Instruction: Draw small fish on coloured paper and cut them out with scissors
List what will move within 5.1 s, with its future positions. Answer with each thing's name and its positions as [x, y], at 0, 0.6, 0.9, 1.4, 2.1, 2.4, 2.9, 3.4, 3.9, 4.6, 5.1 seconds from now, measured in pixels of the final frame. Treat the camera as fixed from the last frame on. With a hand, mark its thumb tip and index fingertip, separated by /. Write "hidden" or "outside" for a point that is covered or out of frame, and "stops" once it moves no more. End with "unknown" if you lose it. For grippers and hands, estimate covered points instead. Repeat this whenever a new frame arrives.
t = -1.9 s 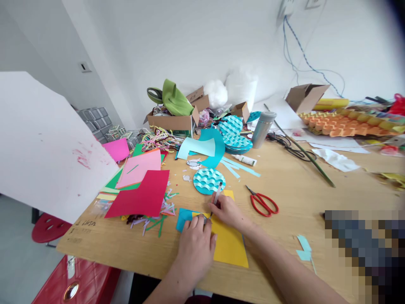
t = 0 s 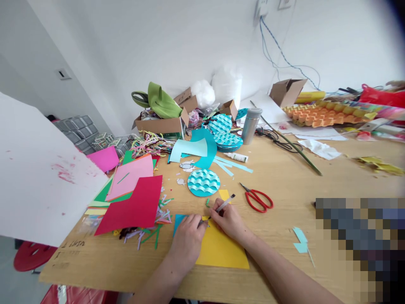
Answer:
clear pen with black ends: [222, 206] [222, 206] [223, 207] [222, 209] [226, 208] [228, 209] [229, 224] [228, 225] [228, 225] [234, 225] [223, 232]
left hand: [201, 226]/[206, 224] [202, 227]/[207, 224] [201, 226]/[207, 224] [201, 227]/[205, 229] [202, 229]/[205, 228] [203, 229]/[205, 228] [203, 229]/[205, 229] [202, 228]/[205, 228] [202, 228]/[205, 228] [199, 226]/[205, 229] [189, 225]/[206, 227]
right hand: [208, 210]/[215, 215] [208, 210]/[215, 216] [209, 211]/[215, 216] [210, 213]/[215, 218] [210, 209]/[217, 217] [209, 210]/[216, 215] [214, 220]/[218, 227] [213, 222]/[217, 229] [214, 222]/[218, 229] [216, 222]/[220, 229] [208, 232]/[209, 236]

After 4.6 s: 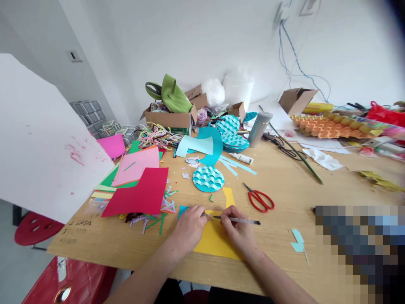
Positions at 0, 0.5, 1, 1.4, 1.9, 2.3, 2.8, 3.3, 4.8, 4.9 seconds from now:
clear pen with black ends: [237, 220] [227, 225] [218, 230] [217, 230] [215, 232] [215, 233] [219, 231] [219, 230] [223, 234] [223, 234]
left hand: [203, 218]/[208, 222] [193, 216]/[209, 220] [194, 217]/[207, 221] [195, 217]/[206, 221] [194, 217]/[205, 221] [194, 217]/[207, 220] [200, 218]/[207, 221] stops
right hand: [221, 216]/[224, 222] [213, 223]/[213, 227] [206, 225]/[207, 231] [205, 224]/[205, 230] [204, 225]/[202, 230] [206, 226]/[204, 232] [210, 226]/[210, 232] stops

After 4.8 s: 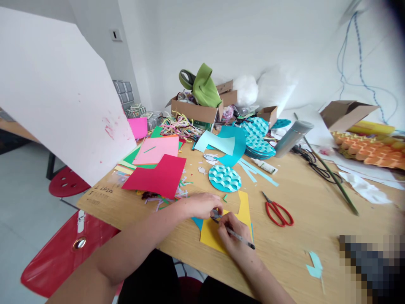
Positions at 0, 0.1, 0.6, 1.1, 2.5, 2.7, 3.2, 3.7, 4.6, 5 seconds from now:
clear pen with black ends: [235, 234] [235, 234] [238, 227] [240, 225] [244, 223] [244, 224] [244, 224] [244, 224] [247, 223] [247, 223]
right hand: [221, 223]/[222, 230] [222, 223]/[223, 230] [224, 220]/[225, 226] [225, 219]/[227, 224] [227, 216]/[231, 222] [227, 216]/[231, 222] [229, 217]/[231, 223] [230, 217]/[232, 224] [235, 216]/[237, 222] [235, 216]/[237, 222]

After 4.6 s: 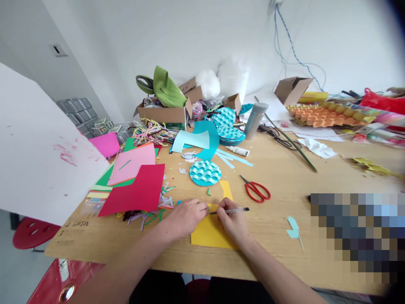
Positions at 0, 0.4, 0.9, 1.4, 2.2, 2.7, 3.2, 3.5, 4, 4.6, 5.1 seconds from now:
clear pen with black ends: [230, 211] [230, 211] [230, 210] [231, 210] [233, 210] [231, 210] [231, 211] [231, 211] [231, 211] [229, 213] [224, 217]
right hand: [218, 208]/[221, 213] [218, 208]/[221, 213] [219, 208]/[222, 213] [219, 208]/[222, 212] [220, 207]/[223, 212] [218, 207]/[221, 212] [219, 208]/[222, 213] [219, 207]/[222, 213] [219, 208]/[222, 213] [216, 202]/[215, 202] [211, 205]/[210, 207]

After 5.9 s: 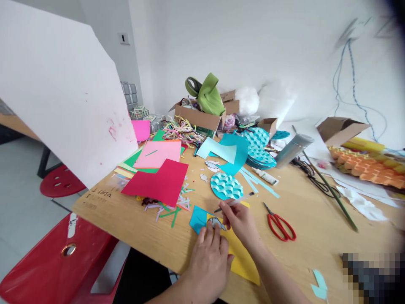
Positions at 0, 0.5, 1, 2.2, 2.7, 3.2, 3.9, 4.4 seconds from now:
left hand: [232, 254]/[224, 239] [232, 253]/[226, 232] [231, 252]/[225, 231] [232, 252]/[222, 231] stops
right hand: [220, 201]/[221, 210] [215, 204]/[216, 213] [215, 204]/[215, 213] [211, 210]/[212, 218] [211, 210]/[212, 218] [210, 211]/[212, 219] stops

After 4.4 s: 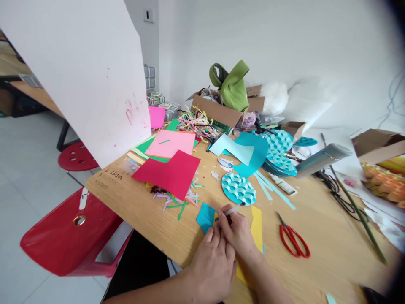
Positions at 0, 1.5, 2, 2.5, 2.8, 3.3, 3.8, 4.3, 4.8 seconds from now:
clear pen with black ends: [231, 211] [233, 211] [271, 220] [269, 226] [255, 247] [242, 244] [255, 241] [274, 241] [276, 235]
small white paper fish template: [221, 222] [221, 222] [221, 222] [221, 222] [221, 222] [222, 220] [235, 212] [256, 207] [261, 204]
left hand: [237, 259]/[231, 231] [235, 259]/[231, 232] [235, 258]/[228, 239] [231, 255]/[228, 240] [229, 255]/[229, 239] [231, 257]/[232, 240] [231, 256]/[229, 252] [214, 242]/[216, 245] [173, 208]/[171, 204]
right hand: [219, 211]/[221, 221] [220, 211]/[220, 219] [249, 207]/[244, 205] [254, 207]/[248, 205] [248, 227]/[242, 223] [238, 232]/[229, 225] [248, 228]/[246, 224] [265, 225]/[269, 222] [268, 225]/[272, 219]

